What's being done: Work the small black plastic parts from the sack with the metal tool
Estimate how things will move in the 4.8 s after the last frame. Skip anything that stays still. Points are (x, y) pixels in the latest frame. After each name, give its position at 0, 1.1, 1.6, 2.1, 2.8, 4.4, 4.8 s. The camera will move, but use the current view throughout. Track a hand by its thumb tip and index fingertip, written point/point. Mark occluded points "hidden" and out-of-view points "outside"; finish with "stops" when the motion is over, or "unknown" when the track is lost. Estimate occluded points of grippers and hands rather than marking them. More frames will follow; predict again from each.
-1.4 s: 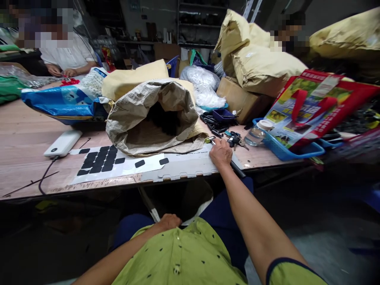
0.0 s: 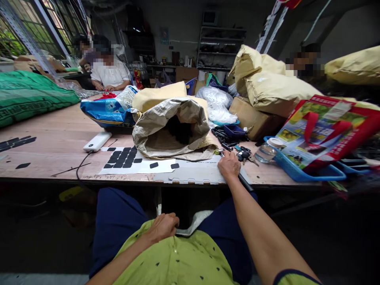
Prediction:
small metal hammer with yellow tip and black handle: (223, 155) (223, 154) (222, 153) (223, 154) (213, 155) (220, 153) (221, 152)
left hand: (171, 228)/(177, 229) (175, 227)/(181, 229) (178, 148)/(180, 148) (178, 140)/(176, 140) (185, 167)/(184, 164) (184, 159)/(182, 166) (185, 159)/(183, 164)
right hand: (224, 157)/(224, 153) (224, 156)/(224, 153) (224, 156)/(224, 153) (224, 157)/(224, 153) (213, 157)/(213, 151) (222, 155)/(221, 150) (222, 155)/(221, 150)

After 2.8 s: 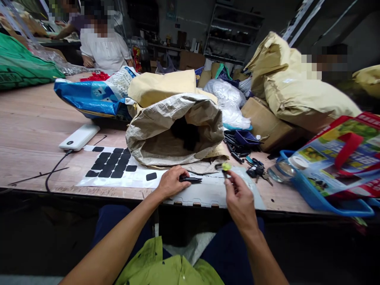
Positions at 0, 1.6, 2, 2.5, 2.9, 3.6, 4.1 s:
small metal hammer with yellow tip and black handle: (228, 175) (231, 166) stops
left hand: (189, 182)/(188, 178) (190, 175)/(186, 182) (191, 176)/(188, 180) (180, 229)/(181, 227) unknown
right hand: (228, 179)/(227, 169) (233, 169)/(232, 163) stops

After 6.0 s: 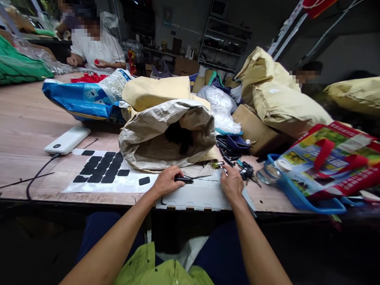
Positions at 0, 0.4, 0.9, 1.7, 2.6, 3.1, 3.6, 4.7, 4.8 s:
small metal hammer with yellow tip and black handle: (223, 169) (223, 169) (222, 167) (222, 168) (221, 170) (191, 181) (221, 167) stops
small black plastic part: (184, 180) (195, 217) hidden hidden hidden hidden hidden hidden hidden
left hand: (183, 182)/(183, 178) (191, 208)/(190, 205) (178, 232)/(179, 227) unknown
right hand: (225, 172)/(223, 166) (224, 172)/(223, 166) (224, 171)/(223, 166) (223, 171)/(223, 166) (220, 174)/(218, 167) (194, 185)/(189, 177) (222, 171)/(221, 165) (226, 172)/(225, 166) (225, 171)/(225, 166)

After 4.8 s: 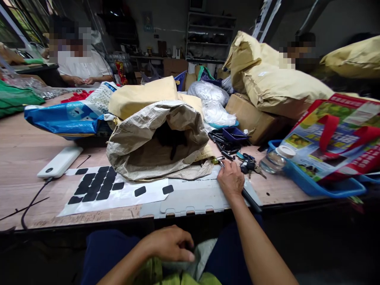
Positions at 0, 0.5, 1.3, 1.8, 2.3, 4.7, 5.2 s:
small metal hammer with yellow tip and black handle: (221, 164) (222, 164) (218, 166) (182, 188) (195, 181) (220, 163) (219, 164)
left hand: (193, 264)/(194, 249) (176, 151)/(173, 149) (180, 188)/(179, 183) stops
right hand: (224, 168)/(223, 162) (224, 168)/(223, 162) (219, 170)/(217, 161) (188, 189)/(181, 181) (199, 185)/(193, 176) (222, 166)/(221, 161) (222, 166)/(220, 161)

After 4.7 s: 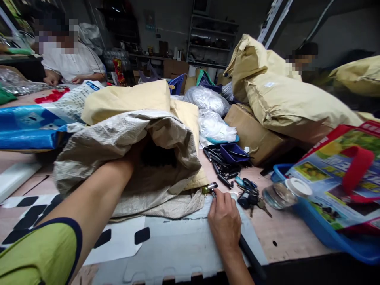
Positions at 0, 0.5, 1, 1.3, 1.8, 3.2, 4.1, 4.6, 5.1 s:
small black plastic part: hidden hidden hidden hidden hidden (127, 215) (124, 217) (124, 218) (119, 220)

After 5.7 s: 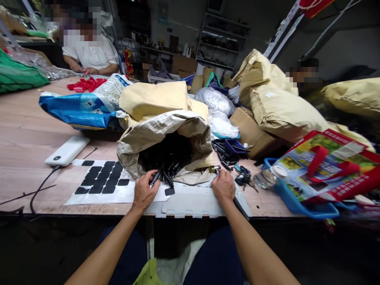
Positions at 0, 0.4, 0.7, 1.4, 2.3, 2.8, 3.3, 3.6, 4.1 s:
small metal hammer with yellow tip and black handle: (218, 173) (219, 172) (219, 173) (222, 181) (184, 206) (208, 189) (215, 180) stops
small black plastic part: (154, 179) (153, 178) (173, 194) (174, 194) (172, 193) (175, 194) (174, 192) (186, 260) hidden
left hand: (158, 179)/(158, 171) (158, 178)/(157, 169) (172, 197)/(181, 191) (176, 196)/(175, 192) (176, 197)/(177, 191) (175, 196)/(176, 192) (177, 194)/(175, 190) (182, 263)/(184, 257) (180, 241)/(183, 229)
right hand: (219, 175)/(220, 172) (219, 176)/(220, 172) (219, 175)/(220, 172) (224, 184)/(226, 183) (190, 215)/(184, 200) (211, 196)/(209, 186) (217, 186)/(217, 181) stops

